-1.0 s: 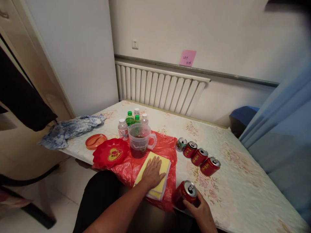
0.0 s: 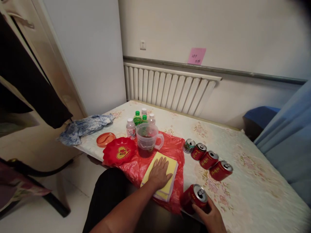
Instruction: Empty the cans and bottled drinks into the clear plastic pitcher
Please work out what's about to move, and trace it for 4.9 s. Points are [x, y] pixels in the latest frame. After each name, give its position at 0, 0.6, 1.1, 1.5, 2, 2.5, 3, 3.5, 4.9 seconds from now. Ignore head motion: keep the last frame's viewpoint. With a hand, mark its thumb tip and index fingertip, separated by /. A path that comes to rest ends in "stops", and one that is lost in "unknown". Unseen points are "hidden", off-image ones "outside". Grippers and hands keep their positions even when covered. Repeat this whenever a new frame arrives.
red drink can: [194, 199] [194, 199] [202, 190] [207, 183] [214, 177] [223, 180] [234, 183] [237, 181] [237, 171]

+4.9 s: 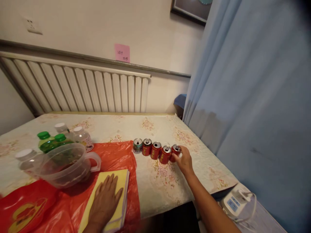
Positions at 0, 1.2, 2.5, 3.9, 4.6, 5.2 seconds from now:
red drink can: [165, 155] [165, 151] [165, 151] [167, 149] stops
right hand: [174, 154]/[177, 147] [162, 148]/[162, 140] [164, 147]/[165, 143] unknown

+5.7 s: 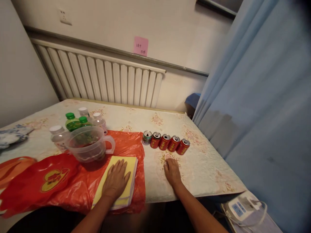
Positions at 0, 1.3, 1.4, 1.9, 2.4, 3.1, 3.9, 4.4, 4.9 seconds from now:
stack of yellow cloths: [116, 181] [116, 181] [116, 181] [119, 183] [119, 182] [149, 181] [149, 181] [149, 182] [154, 184]
left hand: [128, 172]/[127, 163] [127, 175]/[127, 164] [126, 174]/[126, 165] [107, 178]/[106, 174] [111, 176]/[110, 175] [134, 176]/[133, 170] [154, 186]/[149, 171] [139, 180]/[137, 171] [151, 180]/[150, 170]
right hand: [167, 165]/[165, 162] [160, 167]/[161, 160] stops

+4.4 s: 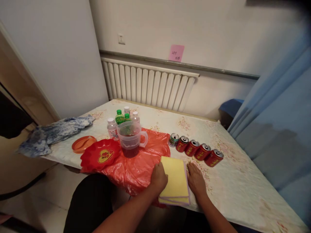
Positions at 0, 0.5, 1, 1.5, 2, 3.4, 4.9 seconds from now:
stack of yellow cloths: [174, 180] [180, 183] [154, 170] [152, 169] hidden [152, 169] [152, 169]
left hand: [165, 176]/[164, 167] [178, 178]/[178, 169] [153, 160]/[154, 151] [151, 161]/[152, 156] unknown

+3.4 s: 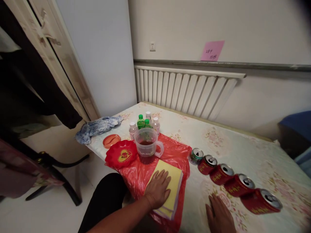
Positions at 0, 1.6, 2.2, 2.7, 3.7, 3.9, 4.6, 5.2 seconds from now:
green plastic bottle: [147, 126] [147, 126] [147, 126] [147, 126] [142, 132] [143, 133] [147, 123] [181, 134]
green bottle cap: [147, 121] [147, 121] [147, 121] [147, 121] [147, 123] [149, 123] [158, 115] [197, 126]
left hand: [170, 191]/[171, 178] [168, 191]/[170, 179] [151, 182]/[157, 178] [153, 171]/[158, 170] [153, 169]/[156, 168] [153, 170]/[156, 169] [154, 170]/[157, 169] [156, 173]/[159, 170]

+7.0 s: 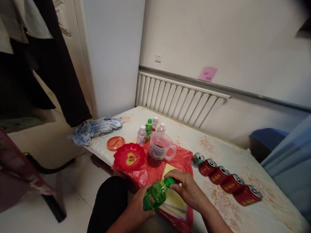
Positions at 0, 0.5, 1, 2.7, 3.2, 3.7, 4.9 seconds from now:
green plastic bottle: [155, 195] [148, 193] [139, 196] [139, 196] [139, 196] [146, 196] [158, 195]
green bottle cap: [170, 182] [169, 175] [155, 174] [153, 175] stops
clear plastic pitcher: [159, 149] [159, 149] [159, 149] [158, 144] [172, 143] [185, 167] [200, 196]
left hand: [149, 213]/[156, 188] [147, 209]/[148, 185] [142, 202]/[144, 183] [140, 207]/[144, 183] [142, 206]/[143, 184] [148, 208]/[149, 183] [155, 212]/[157, 184]
right hand: [170, 185]/[164, 182] [169, 180]/[165, 173] [155, 177]/[154, 174] [173, 138]/[173, 145] [190, 133]/[192, 141] [206, 152]/[210, 166] [215, 177]/[222, 193]

